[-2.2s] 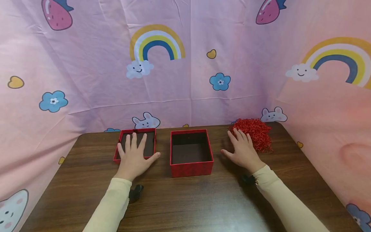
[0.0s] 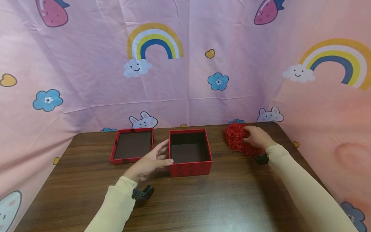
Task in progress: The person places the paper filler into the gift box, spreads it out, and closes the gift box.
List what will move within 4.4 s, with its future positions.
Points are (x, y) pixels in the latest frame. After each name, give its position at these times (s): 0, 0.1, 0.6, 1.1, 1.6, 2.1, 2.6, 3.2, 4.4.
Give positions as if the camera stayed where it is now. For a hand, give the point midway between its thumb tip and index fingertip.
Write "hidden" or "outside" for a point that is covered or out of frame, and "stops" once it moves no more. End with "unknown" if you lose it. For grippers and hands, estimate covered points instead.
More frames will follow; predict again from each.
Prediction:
red shredded paper clump: (241, 139) (241, 138) (239, 139) (238, 140) (237, 142) (239, 137) (236, 132) stops
right hand: (236, 134) (236, 135) (235, 128) (223, 136) (224, 133) (229, 125) (232, 119) (235, 117) (241, 116)

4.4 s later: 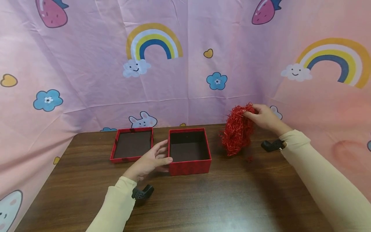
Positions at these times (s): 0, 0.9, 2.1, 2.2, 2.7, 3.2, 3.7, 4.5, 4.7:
red shredded paper clump: (237, 130) (235, 138) (240, 127) (242, 125) (245, 114) (245, 105) (245, 94) (247, 86) (248, 82)
right hand: (239, 115) (230, 134) (238, 119) (240, 116) (242, 105) (244, 95) (245, 82) (247, 71) (249, 66)

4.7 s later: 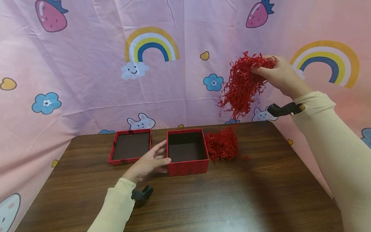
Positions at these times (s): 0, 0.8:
red shredded paper clump: (243, 82) (249, 66)
right hand: (244, 67) (253, 44)

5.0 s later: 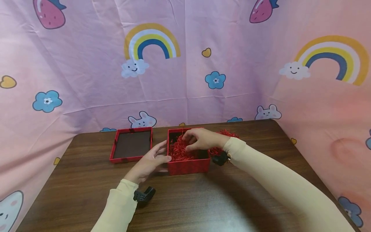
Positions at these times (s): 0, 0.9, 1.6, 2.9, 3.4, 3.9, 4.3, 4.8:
red shredded paper clump: (222, 146) (222, 146) (223, 146) (230, 139) (234, 130) (238, 119) (235, 114) (218, 113)
right hand: (178, 144) (188, 137) (217, 136) (231, 133) (235, 124) (240, 113) (237, 107) (221, 106)

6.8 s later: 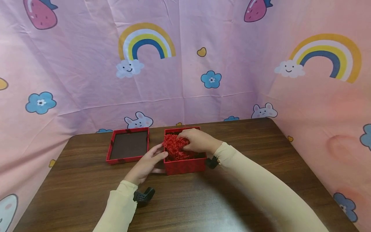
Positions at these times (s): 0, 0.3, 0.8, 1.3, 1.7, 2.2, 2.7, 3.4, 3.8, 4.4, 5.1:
right hand: (174, 145) (174, 146) (174, 137) (172, 152) (173, 149) (196, 132) (204, 149) (203, 140) (191, 138) (181, 143) (166, 147)

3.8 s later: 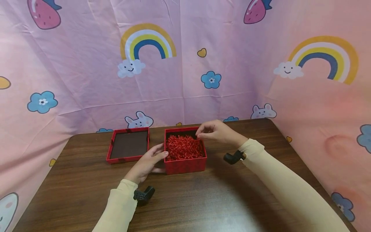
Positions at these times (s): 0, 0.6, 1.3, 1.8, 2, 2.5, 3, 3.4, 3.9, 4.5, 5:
red shredded paper clump: (185, 147) (185, 147) (176, 150) (175, 150) (174, 150) (184, 148) stops
left hand: (160, 148) (160, 148) (160, 148) (160, 149) (160, 148) (160, 148) (160, 147) (160, 148) (155, 143) (99, 134) (105, 147)
right hand: (191, 137) (181, 143) (167, 147) (168, 153) (166, 152) (187, 132) (197, 135) (195, 138) stops

